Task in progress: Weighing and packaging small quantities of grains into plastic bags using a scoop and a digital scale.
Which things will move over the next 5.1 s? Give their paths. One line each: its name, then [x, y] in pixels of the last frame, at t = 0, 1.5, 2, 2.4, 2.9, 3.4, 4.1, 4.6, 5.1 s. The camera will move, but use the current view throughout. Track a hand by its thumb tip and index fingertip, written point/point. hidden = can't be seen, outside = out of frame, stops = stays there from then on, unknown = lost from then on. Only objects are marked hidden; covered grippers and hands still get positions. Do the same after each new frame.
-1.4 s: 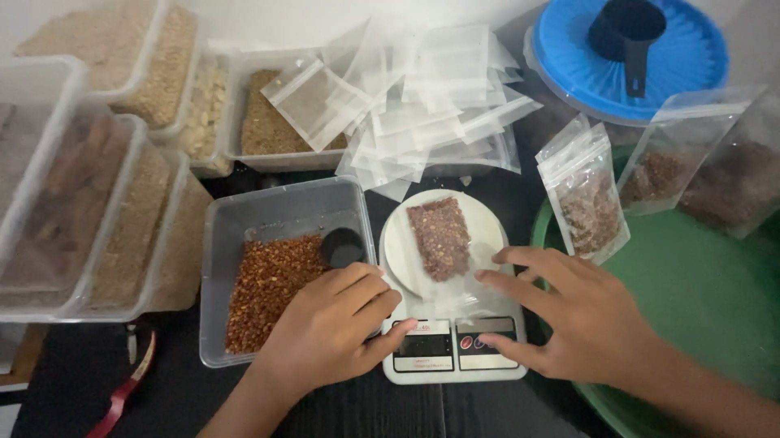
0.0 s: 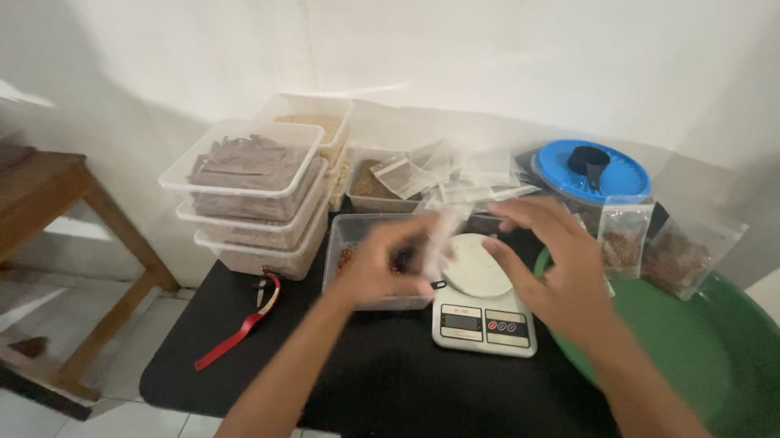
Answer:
clear zip bag of reddish grains: [427, 251] [382, 225] [382, 226] [381, 226] [384, 234] [395, 243] [384, 235] stops
small black measuring spoon: hidden [406, 272] [406, 274] [415, 271] [449, 235] [435, 239] [422, 254] [414, 275] [432, 246]
left hand: [436, 296]/[448, 220] [401, 243]/[377, 196] [402, 245]/[375, 199] [402, 244]/[376, 198] [405, 258]/[386, 206] [408, 270]/[396, 222] [396, 260]/[382, 212] [398, 258]/[382, 213] [399, 263]/[385, 218]
right hand: [488, 241]/[492, 211] [413, 276]/[415, 273] [414, 277]/[422, 280] [428, 262]/[430, 286] [479, 235]/[473, 258] [462, 232]/[456, 250] [451, 245]/[455, 261] [432, 266]/[434, 285] [470, 238]/[466, 261]

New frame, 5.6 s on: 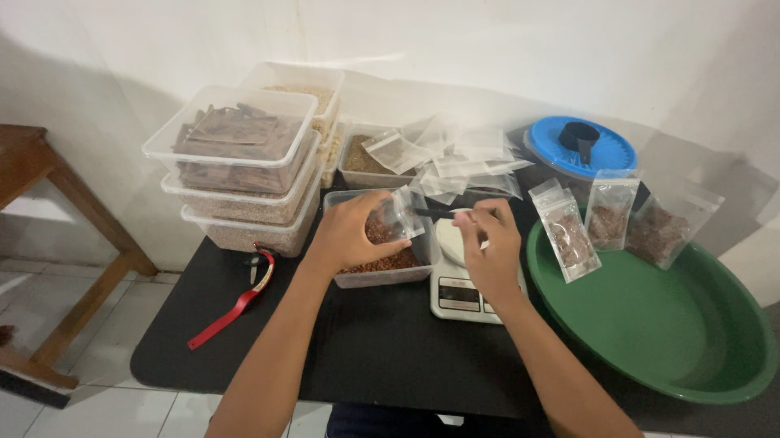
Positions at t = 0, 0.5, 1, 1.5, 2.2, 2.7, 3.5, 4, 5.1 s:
clear zip bag of reddish grains: [391, 219] [388, 216] [384, 209] [436, 242] [486, 230] [485, 240] [472, 240] stops
small black measuring spoon: [433, 213] [427, 232] [423, 249] hidden hidden hidden hidden hidden hidden
left hand: [408, 245]/[392, 196] [402, 240]/[391, 191] [403, 233]/[389, 185] [447, 245]/[465, 189] [503, 230]/[509, 221] [474, 243]/[484, 237] [483, 250]/[468, 233] [470, 269]/[465, 245] [472, 265]/[464, 249]
right hand: [460, 209]/[461, 228] [485, 209]/[473, 223] [439, 232]/[446, 244] [459, 242]/[465, 186] [518, 226]/[529, 220] [504, 247]/[510, 235] [527, 269]/[525, 254] [528, 259]/[521, 248] [527, 274]/[516, 254]

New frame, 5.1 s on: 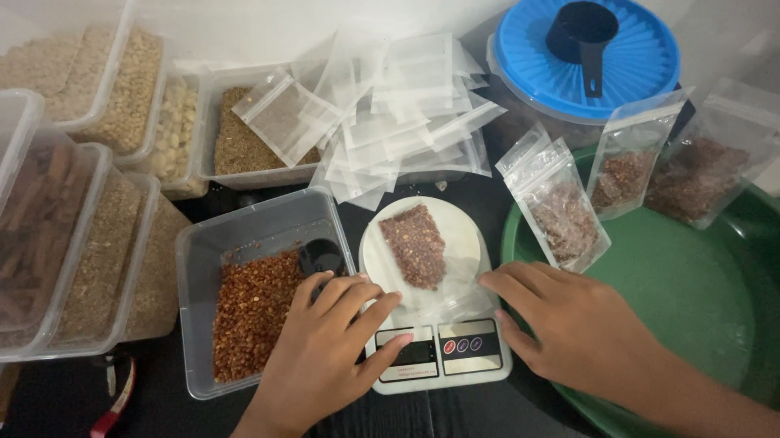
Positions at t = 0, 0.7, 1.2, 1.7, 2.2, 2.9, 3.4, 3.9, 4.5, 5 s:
clear zip bag of reddish grains: [416, 253] [416, 253] [438, 303] outside outside outside outside outside outside outside
left hand: [409, 339]/[398, 300] [414, 345]/[400, 301] [434, 371]/[427, 350] outside outside outside outside outside outside outside/[402, 435]
right hand: [500, 316]/[481, 283] [495, 296]/[476, 295] [494, 324]/[492, 313] outside outside outside outside outside outside outside

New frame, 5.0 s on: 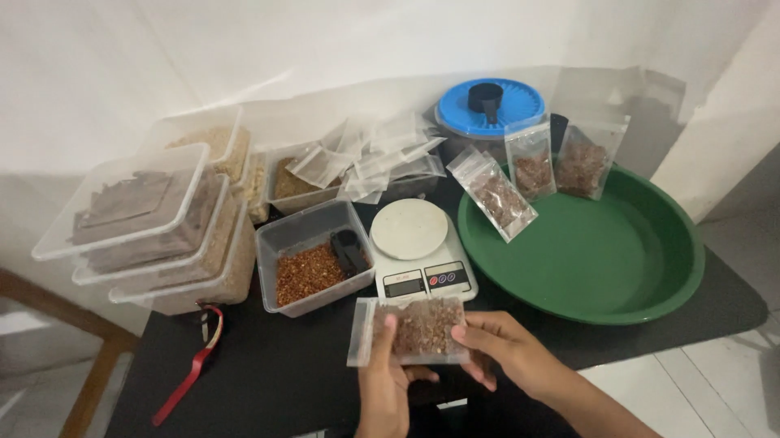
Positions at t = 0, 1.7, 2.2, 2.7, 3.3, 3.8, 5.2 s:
clear zip bag of reddish grains: [417, 331] [552, 173] [535, 173] [543, 178] stops
empty clear zip bag: [321, 164] [321, 164] [321, 164] [321, 164] [321, 164] [321, 164] [353, 186]
left hand: [391, 314]/[404, 308] [534, 315]/[515, 315] unknown
right hand: [451, 330]/[468, 360] [568, 187]/[557, 164] [553, 196]/[556, 179] [579, 183]/[573, 169] [389, 229]/[388, 219] [403, 178]/[398, 158] [364, 138]/[367, 157]

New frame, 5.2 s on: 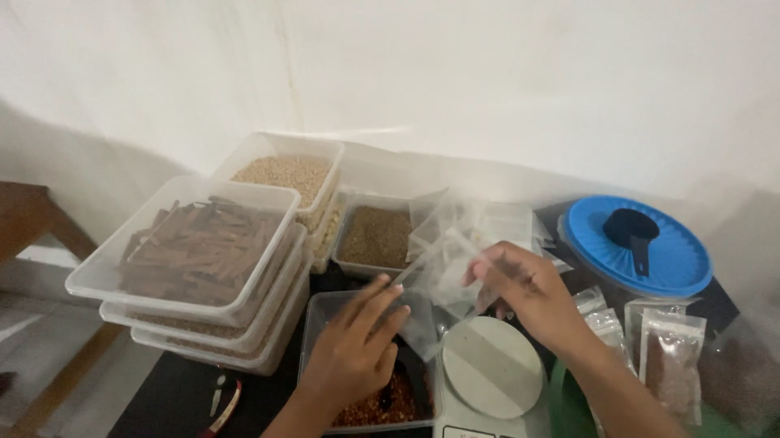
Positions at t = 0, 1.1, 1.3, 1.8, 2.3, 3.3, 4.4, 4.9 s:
empty clear zip bag: [429, 292] [420, 328] [422, 329] [427, 336] [406, 341] [381, 315] [379, 290] [388, 304]
left hand: [395, 330]/[408, 311] [431, 345]/[410, 292] [429, 341]/[415, 294] [425, 348]/[427, 301] [391, 372]/[405, 295] [382, 343]/[381, 274] [416, 342]/[392, 328] [408, 343]/[401, 343]
right hand: [475, 264]/[467, 282] [426, 327]/[428, 329] [431, 327]/[433, 328] [438, 332]/[446, 338] [410, 325]/[422, 333] [415, 312]/[399, 314] [411, 347]/[420, 358] [409, 363]/[420, 365]

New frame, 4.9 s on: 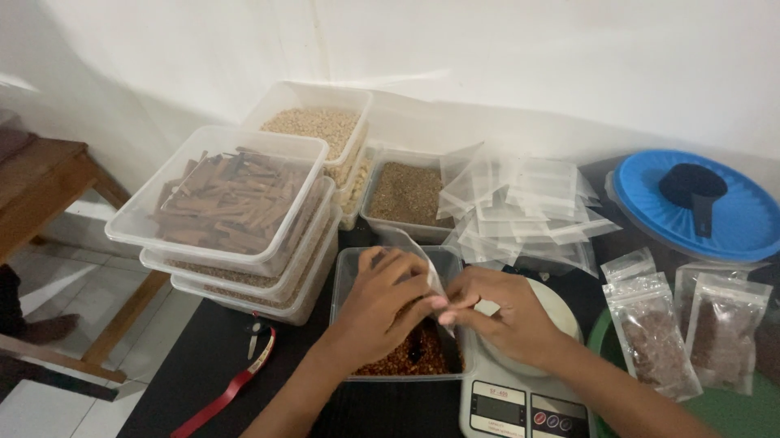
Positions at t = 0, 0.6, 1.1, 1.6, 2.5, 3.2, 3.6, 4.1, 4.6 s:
black measuring scoop: hidden hidden hidden hidden hidden hidden [428, 308] [426, 301] [406, 285]
empty clear zip bag: [418, 262] [416, 259] [417, 260] [412, 275] [419, 286] [425, 304] [391, 260] [366, 273] [371, 273]
left hand: [441, 300]/[433, 300] [438, 298]/[430, 299] [438, 294]/[429, 307] [475, 339]/[443, 245] [451, 336]/[434, 238] [451, 355]/[453, 262] [419, 284]/[398, 227] [390, 241]/[374, 227] [385, 229]/[376, 228]
right hand: [441, 320]/[452, 322] [449, 310]/[461, 308] [470, 296]/[477, 310] [480, 285]/[476, 290] [465, 303]/[441, 285] [450, 349]/[446, 341] [461, 276]/[455, 266] [433, 333]/[458, 330] [434, 289]/[442, 291]

